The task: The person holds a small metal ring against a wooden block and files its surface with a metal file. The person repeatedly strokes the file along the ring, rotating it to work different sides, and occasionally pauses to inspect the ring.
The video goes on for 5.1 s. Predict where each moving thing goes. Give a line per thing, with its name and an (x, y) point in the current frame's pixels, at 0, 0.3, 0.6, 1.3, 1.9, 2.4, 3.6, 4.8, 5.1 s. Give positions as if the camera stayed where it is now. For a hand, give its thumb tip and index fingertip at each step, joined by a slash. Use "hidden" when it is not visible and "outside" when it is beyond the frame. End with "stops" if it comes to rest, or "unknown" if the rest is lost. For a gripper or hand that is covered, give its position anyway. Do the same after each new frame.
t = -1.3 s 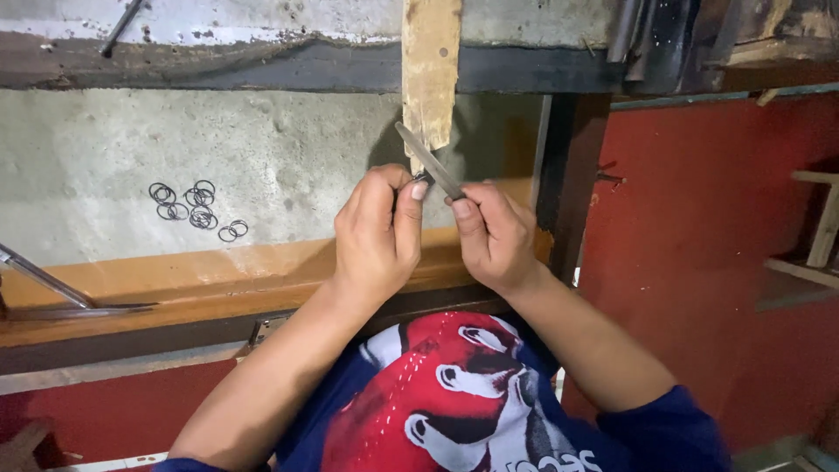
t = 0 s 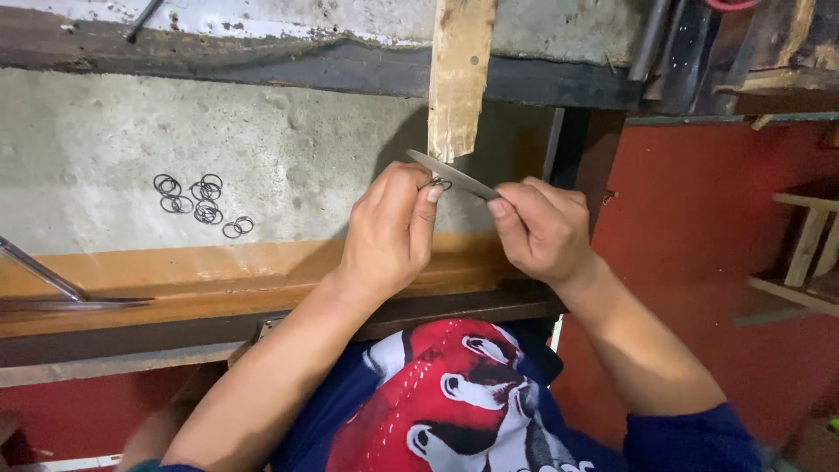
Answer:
flat metal file: (459, 178) (437, 170) (502, 192) (567, 247) (581, 262) (598, 308) (567, 258) (584, 277) (607, 289)
small linked metal ring: (440, 185) (437, 185) (438, 184) (518, 311) (528, 326) (527, 341) (534, 353) (526, 354) (525, 355)
left hand: (430, 186)/(430, 191) (429, 187)/(428, 194) (427, 186)/(430, 189) (517, 304)/(505, 321) (533, 349)/(522, 327) (527, 340)/(529, 324) (538, 381)/(545, 368) (510, 356)/(519, 359) (504, 361)/(521, 358)
right hand: (496, 202)/(493, 203) (481, 191)/(479, 191) (527, 214)/(526, 210) (530, 285)/(517, 282) (541, 314)/(530, 307) (537, 355)/(542, 338) (541, 338)/(513, 333) (547, 349)/(521, 325) (540, 350)/(532, 340)

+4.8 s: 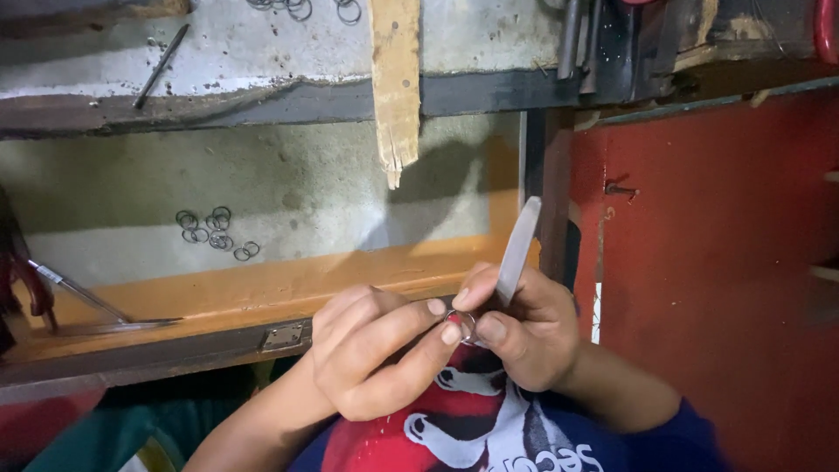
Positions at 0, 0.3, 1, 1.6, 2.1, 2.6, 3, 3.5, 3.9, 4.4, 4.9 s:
flat metal file: (516, 254) (536, 263) (536, 274) (537, 292) (520, 253) (505, 216) (520, 206) (525, 212) (485, 230) (474, 240) (481, 234)
small linked metal ring: (463, 326) (461, 326) (451, 313) (455, 325) (446, 322) (444, 314) (436, 305) (434, 282) (434, 293) (437, 300) (437, 292)
left hand: (443, 327)/(446, 327) (438, 331)/(448, 326) (437, 342)/(435, 323) (447, 346)/(443, 342) (429, 357)/(433, 354) (441, 338)/(432, 335) (428, 317)/(418, 318) (429, 296)/(404, 271) (431, 312)/(423, 263) (429, 315)/(422, 288) (427, 299)/(429, 285)
right hand: (485, 321)/(467, 305) (479, 324)/(473, 316) (472, 322)/(473, 311) (475, 314)/(475, 305) (468, 318)/(466, 299) (464, 296)/(465, 289) (467, 294)/(474, 282) (462, 294)/(472, 283) (458, 297)/(450, 272) (447, 304)/(446, 285) (452, 292)/(449, 283)

